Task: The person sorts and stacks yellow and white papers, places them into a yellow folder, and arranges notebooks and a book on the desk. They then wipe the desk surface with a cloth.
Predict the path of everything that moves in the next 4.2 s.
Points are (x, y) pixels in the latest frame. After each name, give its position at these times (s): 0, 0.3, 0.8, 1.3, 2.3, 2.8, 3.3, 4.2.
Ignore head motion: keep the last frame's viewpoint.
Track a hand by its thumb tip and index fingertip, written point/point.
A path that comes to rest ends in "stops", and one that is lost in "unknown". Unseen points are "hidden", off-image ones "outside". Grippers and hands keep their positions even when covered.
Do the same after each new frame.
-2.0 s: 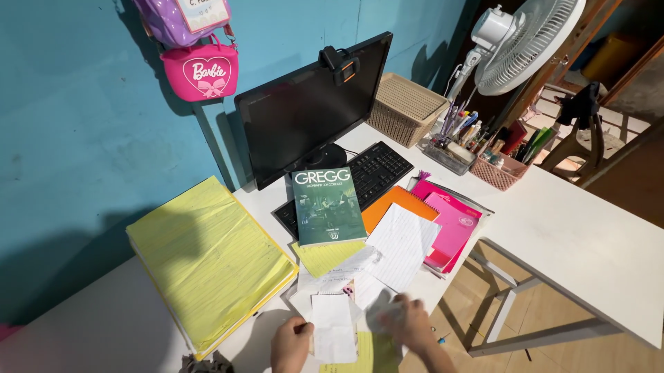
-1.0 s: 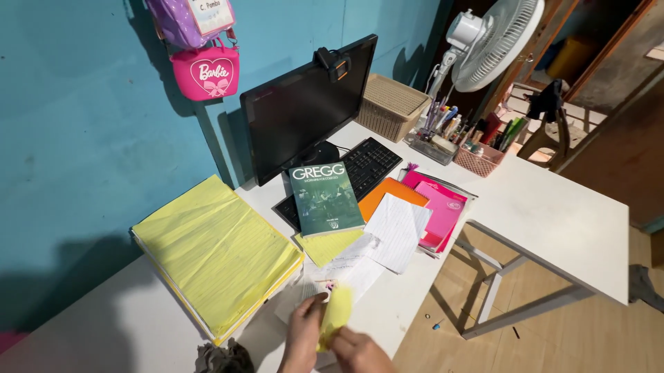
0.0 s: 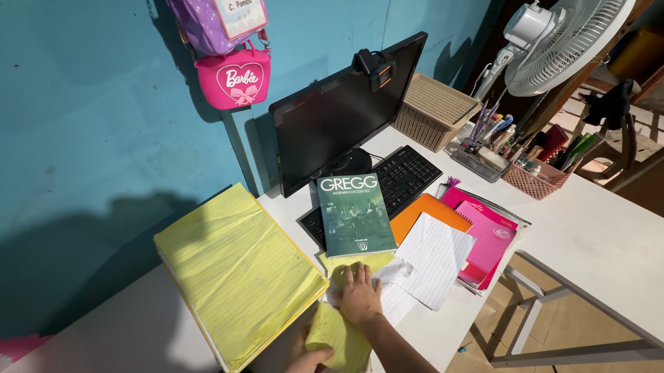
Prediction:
yellow lined paper sheet: (338, 339) (329, 337) (335, 341) (362, 354) (301, 350) (307, 342) hidden hidden
yellow lined paper sheet: (353, 264) (350, 268) (357, 267) (356, 299) (335, 354) (346, 356) (321, 353) hidden
torn white sheet with handwriting: (386, 278) (386, 278) (386, 278) (386, 278) (363, 281) (383, 295) (368, 360) (320, 329)
left hand: (330, 345)/(322, 325) (316, 332)/(318, 323) (320, 335)/(324, 330) (332, 329)/(342, 325) (312, 349)/(318, 340) (322, 349)/(326, 337) (319, 326)/(341, 328) (308, 326)/(296, 304)
right hand: (340, 298)/(351, 268) (341, 295)/(352, 269) (351, 285)/(351, 278) (390, 344)/(379, 331) (400, 266)/(406, 265) (409, 265)/(400, 253) (368, 335)/(359, 303) (337, 293)/(346, 283)

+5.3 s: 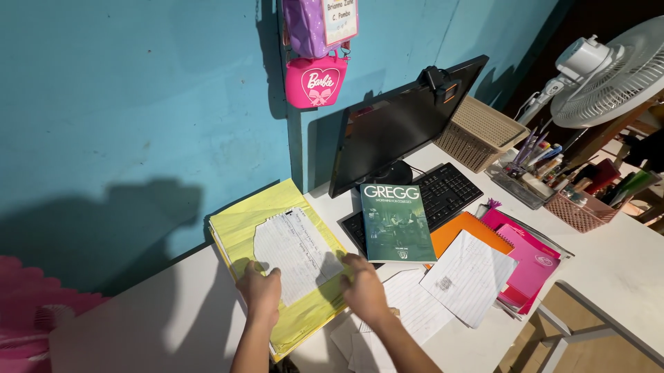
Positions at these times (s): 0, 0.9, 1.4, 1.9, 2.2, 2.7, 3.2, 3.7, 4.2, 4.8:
torn white sheet with handwriting: (296, 254) (333, 277) stops
small folded white paper: hidden (375, 359) (383, 362) (402, 353) (401, 326) (416, 323) (382, 317) (295, 248) (296, 254) (296, 254)
bunch of small white paper slips: (355, 340) (356, 324) (362, 322) (365, 316) (365, 308) (377, 323) (363, 321) (283, 251) (276, 263) (276, 263)
scribbled beige notepad: outside outside outside outside outside outside outside outside outside (382, 344)
left hand: (278, 271)/(262, 263) (359, 337)/(342, 321) (353, 335)/(346, 332) (354, 324)/(359, 323) (367, 325)/(370, 323) (367, 320)/(372, 321) (371, 320)/(367, 311) (290, 253)/(268, 251) (348, 302)/(338, 288) outside/(364, 336)
right hand: (343, 279)/(343, 259) (377, 355)/(392, 319) (399, 342)/(399, 347) (411, 352)/(410, 345) (415, 331)/(410, 330) (421, 322)/(414, 312) (387, 318)/(391, 309) (376, 305)/(380, 294) (408, 323)/(416, 313) (421, 309)/(421, 315)

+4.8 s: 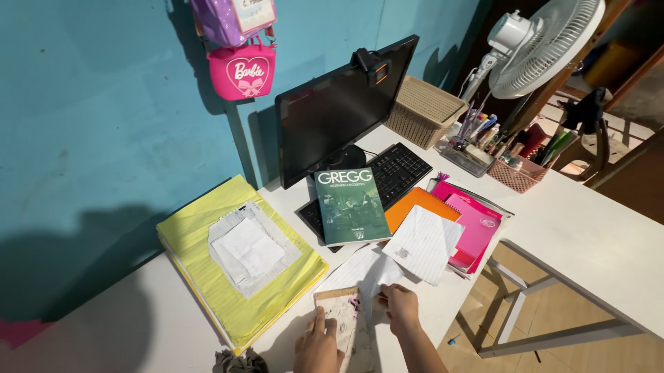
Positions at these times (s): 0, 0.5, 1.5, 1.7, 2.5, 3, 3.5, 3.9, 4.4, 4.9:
white lined paper sheet: (368, 271) (390, 249) (352, 252) (349, 244) (322, 291) (219, 241) hidden hidden hidden hidden
white lined sheet with a gray smudge: (423, 243) (423, 243) (382, 269) (369, 281) (331, 289) (243, 242) (239, 252) stops
scribbled beige notepad: (342, 323) (346, 333) (346, 333) (346, 333) (346, 333) (346, 333) (346, 333) (346, 333) (346, 322) (266, 249)
left hand: (340, 356)/(331, 319) (372, 291)/(357, 273) (336, 270)/(341, 267) (345, 268)/(340, 263) (317, 287)/(315, 282) (219, 244)/(215, 237) (240, 252)/(207, 248) (279, 275)/(269, 264) (326, 306)/(313, 284) (236, 269)/(230, 260)
right hand: (384, 286)/(384, 291) (390, 276)/(383, 280) (416, 281)/(408, 274) (397, 297)/(390, 296) (354, 290)/(362, 274) (279, 238)/(291, 225) (314, 233)/(315, 225) (340, 298)/(347, 285) (343, 319)/(346, 299) (281, 218)/(293, 217)

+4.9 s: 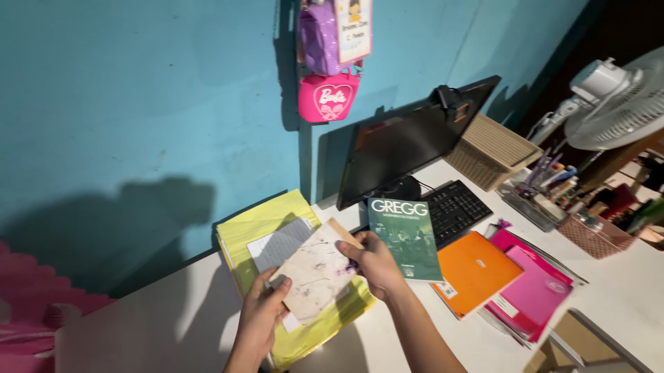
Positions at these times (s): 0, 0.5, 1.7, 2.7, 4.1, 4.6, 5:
scribbled beige notepad: (316, 270) (256, 219) (266, 222) stops
green Gregg book: (405, 239) (405, 239) (398, 237) (387, 255) (300, 289) (298, 289) (302, 281)
left hand: (286, 285)/(280, 274) (231, 222)/(215, 211) (378, 258)/(365, 247) (353, 268)/(345, 270) (285, 308)/(254, 298) (285, 306)/(264, 287) (301, 298)/(293, 283)
right hand: (340, 242)/(350, 243) (295, 206)/(297, 198) (419, 263)/(432, 252) (416, 238)/(419, 241) (347, 295)/(356, 283) (343, 294)/(349, 271) (355, 296)/(367, 275)

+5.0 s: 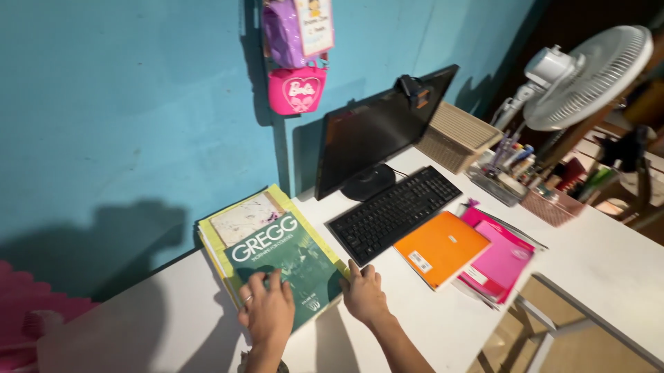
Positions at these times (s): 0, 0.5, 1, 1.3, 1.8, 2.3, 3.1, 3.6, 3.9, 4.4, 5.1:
green Gregg book: (287, 270) (293, 246) (293, 246) (293, 246) (293, 246) (293, 246) (293, 246) (293, 246) (293, 246) (293, 246) hidden
orange steno notebook: (442, 248) (442, 248) (443, 246) (437, 242) (480, 240) (439, 252) (291, 263) (286, 267) (286, 265) (270, 265) (270, 265)
pair of pink notebooks: (498, 257) (498, 257) (498, 257) (498, 257) (498, 257) (498, 257) (498, 257) (498, 257) (498, 257) (498, 257) (483, 265)
left hand: (289, 287)/(280, 273) (390, 291)/(386, 292) (449, 291)/(434, 263) (433, 271)/(429, 258) (453, 242)/(447, 236) (426, 260)/(401, 243) (290, 295)/(259, 280) (290, 300)/(261, 283) (337, 287)/(331, 270) (443, 270)/(435, 261) (469, 265)/(446, 248)
right hand: (341, 281)/(352, 261) (426, 292)/(431, 286) (489, 287)/(483, 285) (513, 284)/(502, 283) (503, 261)/(496, 254) (471, 251)/(464, 245) (339, 268)/(334, 250) (333, 278)/(328, 256) (355, 265)/(360, 242) (471, 269)/(478, 262) (501, 280)/(504, 277)

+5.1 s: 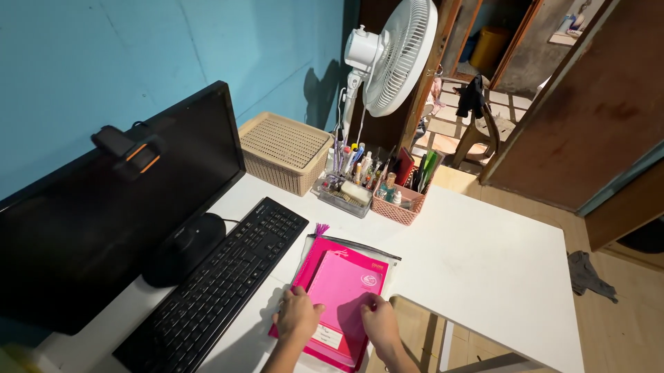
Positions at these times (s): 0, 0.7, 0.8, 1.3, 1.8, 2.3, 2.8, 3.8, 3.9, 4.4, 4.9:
pair of pink notebooks: (337, 303) (348, 306) (350, 306) (349, 310) (353, 281) (333, 312) (346, 286) outside outside outside outside
translucent plastic zip bag: (368, 256) (368, 256) (368, 256) (300, 292) (321, 361) (360, 259) (282, 248) outside outside outside outside
left hand: (324, 307)/(299, 293) (329, 307)/(306, 295) (325, 306)/(307, 299) (301, 303)/(302, 306) (295, 304)/(302, 314) (302, 306)/(301, 307) (316, 291)/(307, 271) outside outside outside outside
right hand: (365, 306)/(371, 295) (373, 316)/(386, 306) (376, 318)/(391, 304) (378, 304)/(378, 292) (385, 273)/(381, 257) (357, 304)/(356, 298) (391, 287)/(377, 294) (256, 371)/(243, 356) outside/(204, 359) outside outside

